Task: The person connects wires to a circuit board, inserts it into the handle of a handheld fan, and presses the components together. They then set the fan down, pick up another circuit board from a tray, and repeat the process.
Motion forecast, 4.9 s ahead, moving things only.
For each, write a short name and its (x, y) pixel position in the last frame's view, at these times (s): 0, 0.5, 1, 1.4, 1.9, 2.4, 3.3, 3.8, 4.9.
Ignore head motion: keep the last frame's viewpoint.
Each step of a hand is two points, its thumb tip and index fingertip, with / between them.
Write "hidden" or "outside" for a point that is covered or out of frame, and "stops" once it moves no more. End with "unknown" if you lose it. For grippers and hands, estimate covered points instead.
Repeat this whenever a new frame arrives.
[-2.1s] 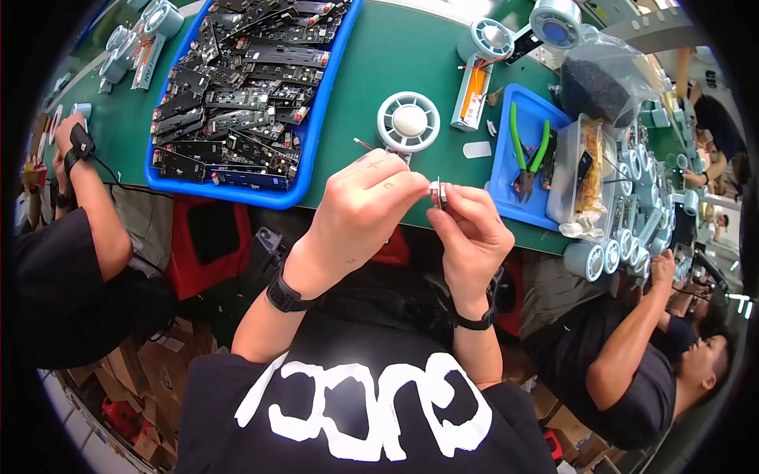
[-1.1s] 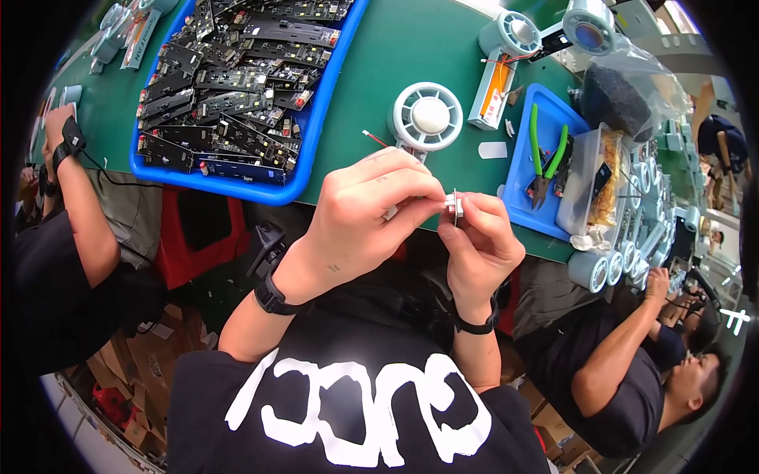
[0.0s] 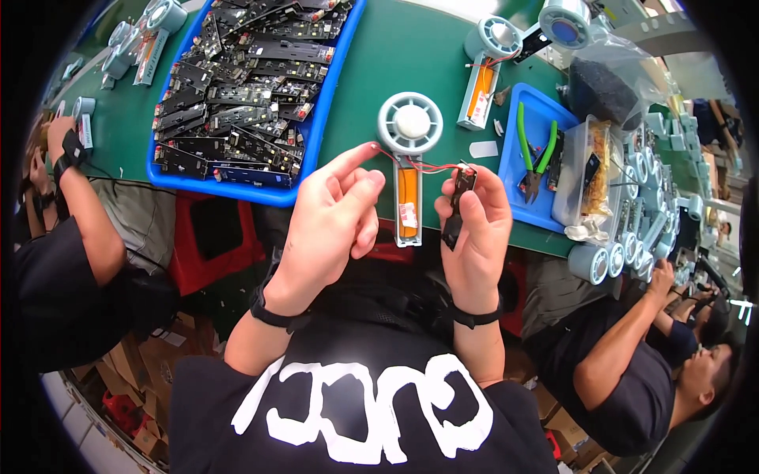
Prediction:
black circuit board: (457, 207) (446, 200) (447, 194) (449, 194) (450, 190) (450, 191) (450, 194) (442, 196) (438, 179)
left hand: (377, 179)/(383, 158) (413, 185)/(408, 175) (423, 189)/(422, 183) (423, 186)/(425, 181) (424, 187)/(428, 180) (423, 186)/(426, 181) (422, 190)/(427, 179) (425, 194)/(421, 184) (401, 172)/(400, 149)
right hand: (463, 196)/(469, 168) (458, 186)/(467, 156) (434, 213)/(451, 190) (434, 212)/(452, 190) (437, 209)/(452, 187) (435, 209)/(452, 185) (443, 206)/(448, 181) (439, 208)/(439, 186) (436, 189)/(436, 170)

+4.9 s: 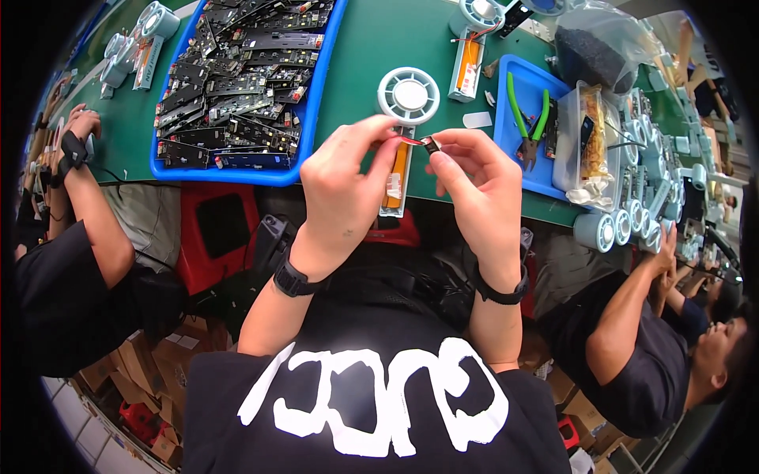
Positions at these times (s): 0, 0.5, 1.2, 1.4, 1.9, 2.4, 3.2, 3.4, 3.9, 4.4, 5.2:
light blue handheld fan: (404, 126) (404, 126) (402, 122) (401, 123) (400, 127) (399, 126) (402, 124) (389, 129) (366, 142) (372, 150) (376, 137)
black circuit board: (433, 148) (424, 149) (422, 154) (420, 158) (416, 152) (416, 162) (409, 149) (392, 155) (381, 183) (397, 203) (375, 192)
left hand: (396, 144)/(393, 121) (387, 140)/(391, 124) (382, 158)/(398, 131) (387, 161)/(394, 135) (382, 160)/(395, 134) (373, 170)/(390, 131) (378, 175)/(397, 139) (377, 168)/(388, 140) (379, 162)/(390, 136) (373, 164)/(392, 130) (415, 179)/(414, 152)
right hand: (431, 158)/(431, 140) (421, 161)/(426, 144) (422, 166)/(425, 141) (419, 162)/(424, 139) (418, 162)/(424, 140) (409, 152)/(420, 130) (411, 146)/(424, 129) (401, 152)/(420, 129) (385, 184)/(411, 135) (410, 240)/(416, 221) (404, 228)/(391, 230)

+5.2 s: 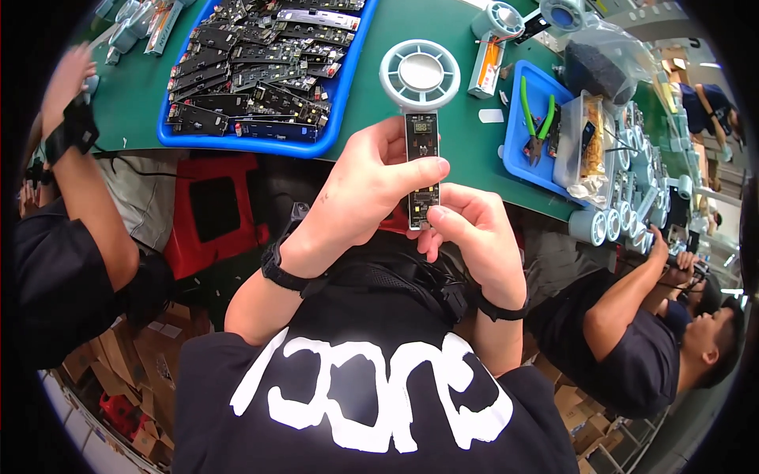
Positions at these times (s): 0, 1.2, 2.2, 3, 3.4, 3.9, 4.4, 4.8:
light blue handheld fan: (421, 118) outside outside outside outside outside outside hidden
black circuit board: (422, 166) outside outside outside outside outside outside hidden
light blue handheld fan: (493, 41) hidden (447, 85) stops
black circuit board: hidden hidden hidden (249, 38) (395, 132) (410, 131) (407, 132) (399, 130)
left hand: (443, 163)/(438, 140) (424, 162)/(428, 134) (264, 75)/(279, 48) (271, 40)/(249, 34) (405, 142)/(400, 130) (408, 112)/(417, 95) (409, 111)/(415, 95) (390, 104)/(386, 88)
right hand: (426, 210)/(411, 212) outside (418, 156)/(419, 132) (434, 111)/(440, 110) (429, 114)/(423, 100) (432, 105)/(429, 93) (432, 114)/(434, 102) (441, 106)/(443, 104)

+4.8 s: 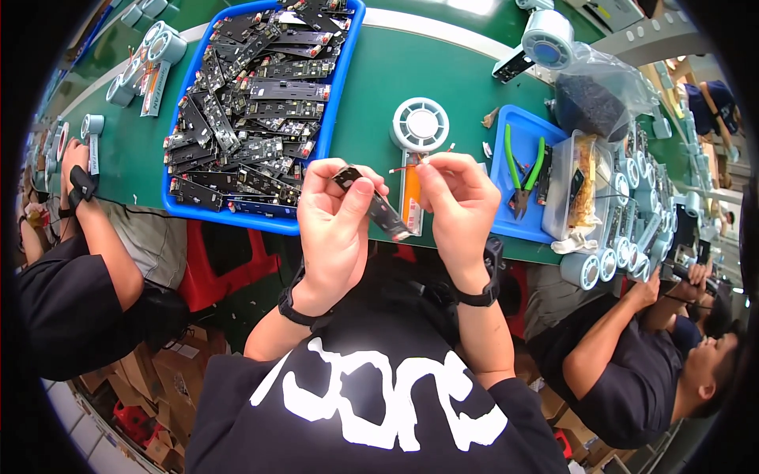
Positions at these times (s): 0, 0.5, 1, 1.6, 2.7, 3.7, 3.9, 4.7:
black circuit board: (372, 204) (394, 230) (367, 223) (381, 215) (392, 225) (403, 221) (400, 225) (414, 225)
left hand: (362, 180)/(360, 160) (393, 236)/(388, 220) (364, 236)/(372, 193) (358, 216)/(370, 171) (396, 227)/(412, 186) (403, 225)/(427, 194) (393, 206)/(424, 189) (404, 219)/(427, 204)
right hand: (417, 170)/(420, 167) (438, 161)/(442, 157) (442, 181)/(446, 174) (444, 182)/(451, 164) (424, 199)/(428, 189) (436, 193)/(437, 184) (433, 195)/(431, 187) (441, 191)/(439, 182)

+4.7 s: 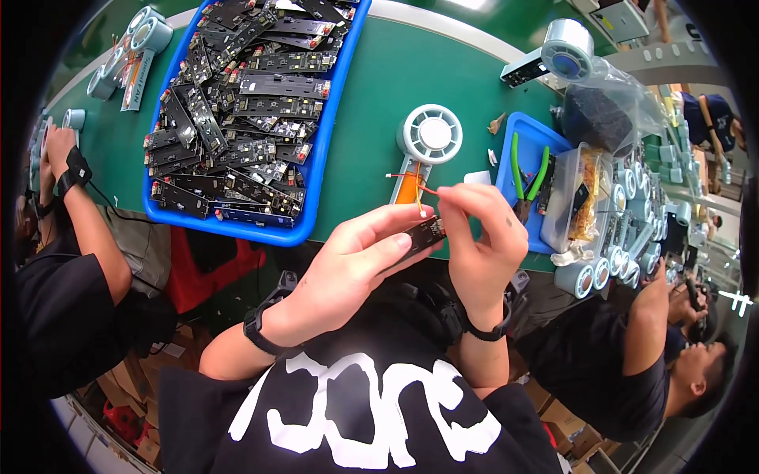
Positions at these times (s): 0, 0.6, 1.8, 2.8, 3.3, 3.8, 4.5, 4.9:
black circuit board: (417, 238) (389, 237) (370, 191) (380, 196) stops
left hand: (408, 233)/(430, 215) (370, 239)/(387, 209) (372, 198)/(373, 173) (383, 207)/(383, 169) (378, 207)/(385, 172) (379, 207)/(389, 175) stops
right hand: (446, 203)/(446, 194) (431, 203)/(420, 188) (411, 190)/(409, 171) (399, 192)/(399, 179) (402, 194)/(403, 184) stops

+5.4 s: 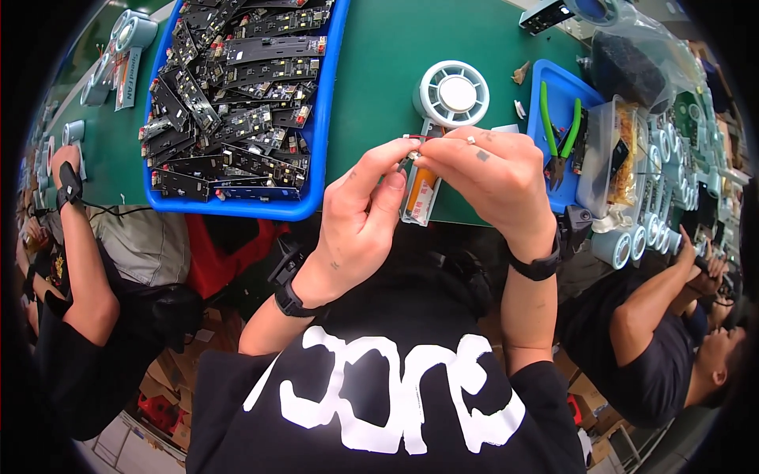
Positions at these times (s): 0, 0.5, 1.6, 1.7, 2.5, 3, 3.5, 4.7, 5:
black circuit board: (401, 166) (383, 165) (494, 194) (493, 195) (493, 177) (493, 178) (491, 181) (472, 176) (499, 179)
left hand: (395, 176)/(415, 142) (381, 189)/(385, 142) (461, 163)/(466, 150) (464, 168)/(471, 156) (468, 173)/(471, 166) (473, 171)/(470, 167) (475, 173)/(472, 169) (445, 171)/(437, 155) (418, 163)/(411, 136)
right hand: (425, 159)/(429, 148) (457, 173)/(473, 146) (494, 179)/(493, 143) (493, 178)/(493, 141) (490, 191)/(501, 159) (480, 197)/(498, 169) (475, 194)/(491, 173) (460, 193)/(477, 163) (504, 168)/(510, 132)

